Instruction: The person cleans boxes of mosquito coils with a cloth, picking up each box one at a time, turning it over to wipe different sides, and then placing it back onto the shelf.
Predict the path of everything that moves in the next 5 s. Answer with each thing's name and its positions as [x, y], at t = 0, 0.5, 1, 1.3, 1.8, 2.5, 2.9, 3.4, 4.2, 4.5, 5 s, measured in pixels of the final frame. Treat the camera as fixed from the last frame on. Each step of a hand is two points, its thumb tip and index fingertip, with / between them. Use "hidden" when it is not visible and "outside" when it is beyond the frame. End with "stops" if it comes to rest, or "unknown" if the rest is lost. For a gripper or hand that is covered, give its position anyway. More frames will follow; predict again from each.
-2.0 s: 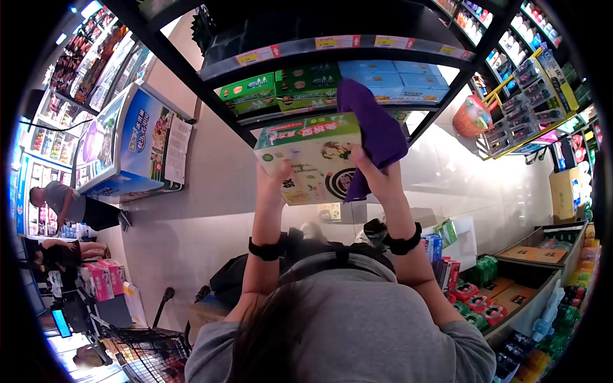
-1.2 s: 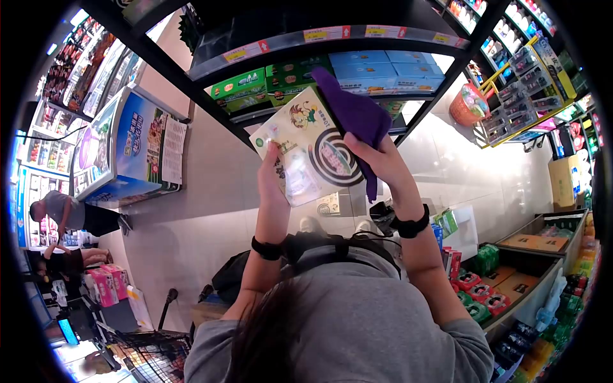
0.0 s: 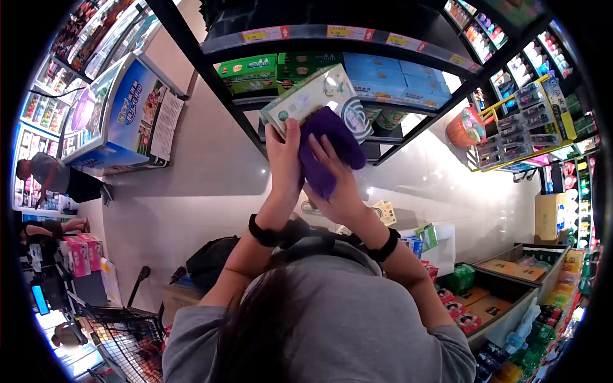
purple cloth: [329, 146] [347, 129] [373, 152] [379, 156] [364, 176] [379, 158] [341, 185] [335, 196] [388, 212] [382, 220] [359, 219]
cream and green mosquito coil box: [314, 107] [307, 131] [323, 139] [325, 127] [329, 138] [326, 153] [333, 136] [344, 134] [390, 183] [373, 200] [355, 199]
left hand: [293, 116]/[289, 116] [320, 136]/[299, 122] [299, 147]/[289, 120] [310, 130]/[274, 98] [307, 138]/[312, 125] [324, 176]/[314, 134] [300, 153]/[305, 129] [312, 145]/[318, 132] [379, 187]/[382, 175] [367, 197]/[361, 193] [350, 199]/[346, 193]
right hand: [306, 184]/[310, 143] [329, 149]/[335, 111] [356, 147]/[355, 134] [352, 147]/[367, 122] [360, 183]/[359, 157] [359, 172]/[368, 127] [333, 206]/[327, 167] [324, 220]/[325, 180] [373, 204]/[389, 192] [380, 209]/[383, 203] [359, 209]/[358, 212]

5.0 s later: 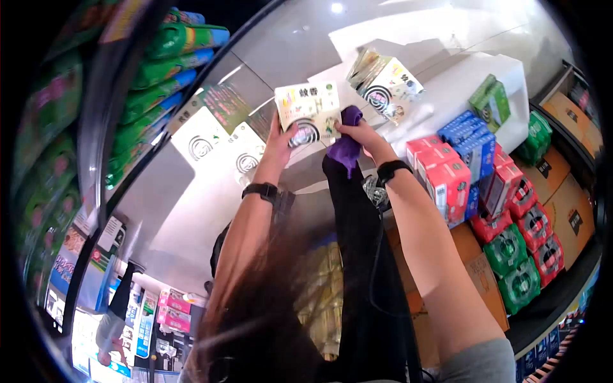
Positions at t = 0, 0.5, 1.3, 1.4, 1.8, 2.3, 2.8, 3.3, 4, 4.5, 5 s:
purple cloth: [347, 142] [332, 114] [270, 157] [269, 157] [289, 188] [288, 269] [178, 349] [183, 368] [193, 377] outside outside
cream and green mosquito coil box: [308, 113] [310, 87] [298, 95] [298, 95] [298, 95] hidden hidden hidden hidden hidden hidden
cream and green mosquito coil box: [244, 153] [244, 153] [241, 150] [242, 151] [255, 176] [213, 232] [166, 313] [192, 340] [174, 347] [165, 355] [156, 357]
left hand: [298, 120]/[284, 103] [304, 95]/[285, 90] [236, 162]/[227, 157] [248, 170]/[238, 149] [246, 190]/[246, 178] [213, 251]/[204, 226] [213, 342]/[181, 301] [215, 356]/[180, 309] [197, 357]/[167, 324] [192, 364]/[156, 329] [186, 372]/[153, 328]
right hand: [335, 122]/[336, 121] [329, 104]/[335, 101] [263, 148]/[266, 148] [261, 149]/[263, 146] [280, 178]/[284, 174] [288, 273]/[288, 256] [191, 350]/[155, 334] [190, 360]/[160, 350] [199, 366]/[161, 371] [170, 374]/[130, 376] [183, 381]/[146, 377]

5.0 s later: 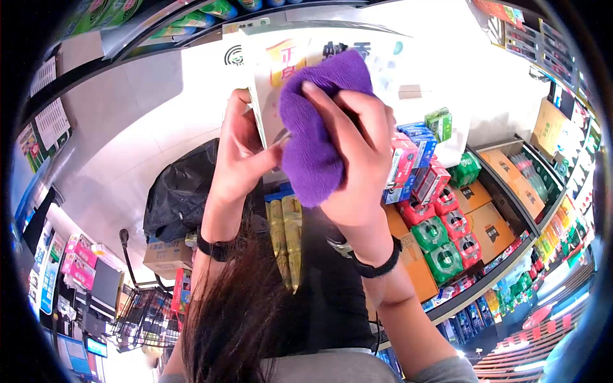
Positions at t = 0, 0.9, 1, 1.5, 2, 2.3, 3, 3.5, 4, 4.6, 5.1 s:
purple cloth: [318, 120] [362, 152] [328, 151] [359, 158] [392, 106] [335, 146] [313, 143] [285, 99] [323, 122] [361, 130] [359, 106]
cream and green mosquito coil box: [316, 86] [335, 98] [339, 89] [315, 100] [311, 113] [287, 91] [285, 81] [280, 95] [278, 74] [293, 122] [301, 119]
left hand: [296, 138]/[268, 90] [296, 169]/[275, 93] [300, 173]/[277, 89] [294, 178]/[254, 91] [278, 158]/[258, 103] [252, 122]/[242, 104] [269, 109]/[257, 95] [280, 123]/[256, 105] [308, 146]/[298, 102] [267, 121]/[252, 97] [288, 149]/[256, 104]
right hand: [295, 143]/[313, 85] [343, 147]/[376, 96] [304, 151]/[338, 94] [328, 152]/[373, 95] [364, 113]/[393, 64] [312, 181]/[311, 137] [292, 180]/[289, 130] [272, 131]/[272, 83] [309, 91]/[316, 89] [350, 114]/[339, 104] [376, 92]/[363, 84]

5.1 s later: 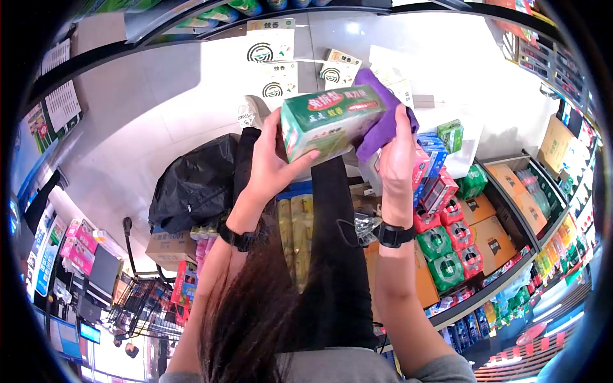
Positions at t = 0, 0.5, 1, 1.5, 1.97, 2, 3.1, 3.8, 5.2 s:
purple cloth: [385, 115] [333, 106] [350, 97] [375, 131] [394, 131] [394, 129] [365, 134] [401, 128] [348, 134]
cream and green mosquito coil box: [331, 123] [308, 131] [317, 113] [326, 121] [339, 138] [337, 138] [324, 137] [327, 138] [315, 135]
left hand: [316, 150]/[287, 104] [316, 140]/[303, 97] [319, 131]/[309, 90] [308, 138]/[306, 72] [326, 159]/[310, 125] [325, 159]/[310, 125] [318, 147]/[301, 120] [319, 162]/[294, 130] [321, 150]/[307, 118]
right hand: [402, 103]/[390, 94] [315, 140]/[310, 105] [342, 111]/[340, 79] [347, 142]/[369, 98] [393, 134]/[387, 117] [391, 130]/[386, 115] [349, 144]/[358, 119] [393, 123]/[393, 109] [327, 154]/[331, 102]

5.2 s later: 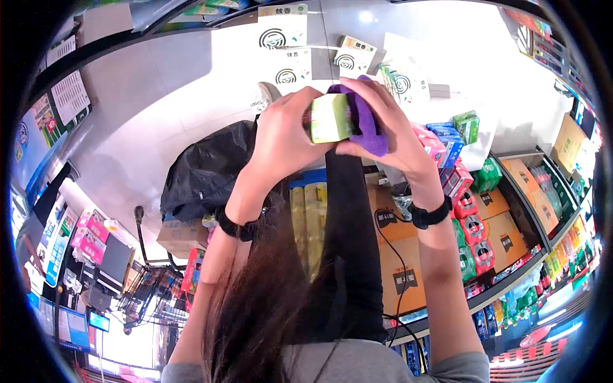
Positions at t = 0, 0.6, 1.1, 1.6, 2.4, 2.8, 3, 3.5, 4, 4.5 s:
purple cloth: [366, 117] [419, 105] [323, 121] [323, 120] [408, 94] [376, 99] [371, 102] [382, 139] [372, 102] [363, 79]
cream and green mosquito coil box: [330, 118] [347, 110] [369, 90] [370, 89] [344, 101] [325, 97] [322, 101] [355, 121] [377, 72] [363, 55]
left hand: [337, 133]/[322, 100] [330, 145]/[309, 99] [307, 114]/[301, 96] [312, 109]/[306, 90] [356, 98]/[332, 80] [300, 73]/[306, 70] [288, 82]/[296, 81] [317, 103]/[323, 108] [354, 62]/[347, 64] [358, 64]/[334, 51]
right hand: [343, 138]/[348, 83] [402, 119]/[414, 73] [283, 167]/[279, 116] [303, 158]/[299, 114] [395, 93]/[406, 63] [342, 133]/[352, 94] [366, 105]/[371, 85] [368, 135]/[375, 99] [377, 78]/[373, 85] [366, 63]/[371, 63]

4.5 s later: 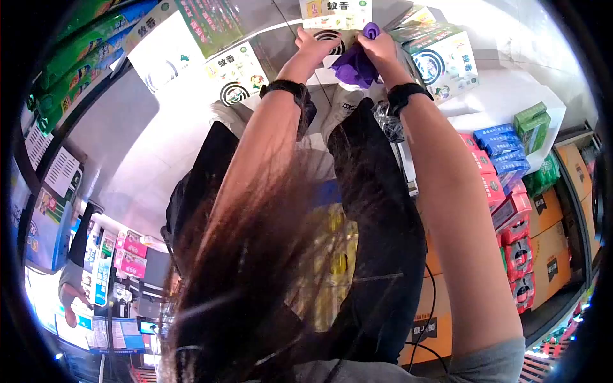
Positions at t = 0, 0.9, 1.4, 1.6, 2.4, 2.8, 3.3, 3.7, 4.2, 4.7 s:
purple cloth: [357, 62] [276, 106] [291, 233] outside hidden outside outside outside outside hidden
cream and green mosquito coil box: [335, 24] [321, 20] stops
cream and green mosquito coil box: [236, 79] [239, 82] [179, 176] [102, 335] outside outside outside outside outside outside
left hand: [341, 39]/[297, 27] [238, 104]/[221, 95] [171, 227]/[136, 161] [136, 353]/[82, 284] outside/[134, 381] outside/[116, 361] outside/[168, 378] [158, 368]/[183, 382] [167, 374]/outside outside/[175, 370]
right hand: [355, 33]/[366, 30] [262, 82]/[270, 78] [274, 193]/[281, 166] outside outside outside outside outside outside unknown

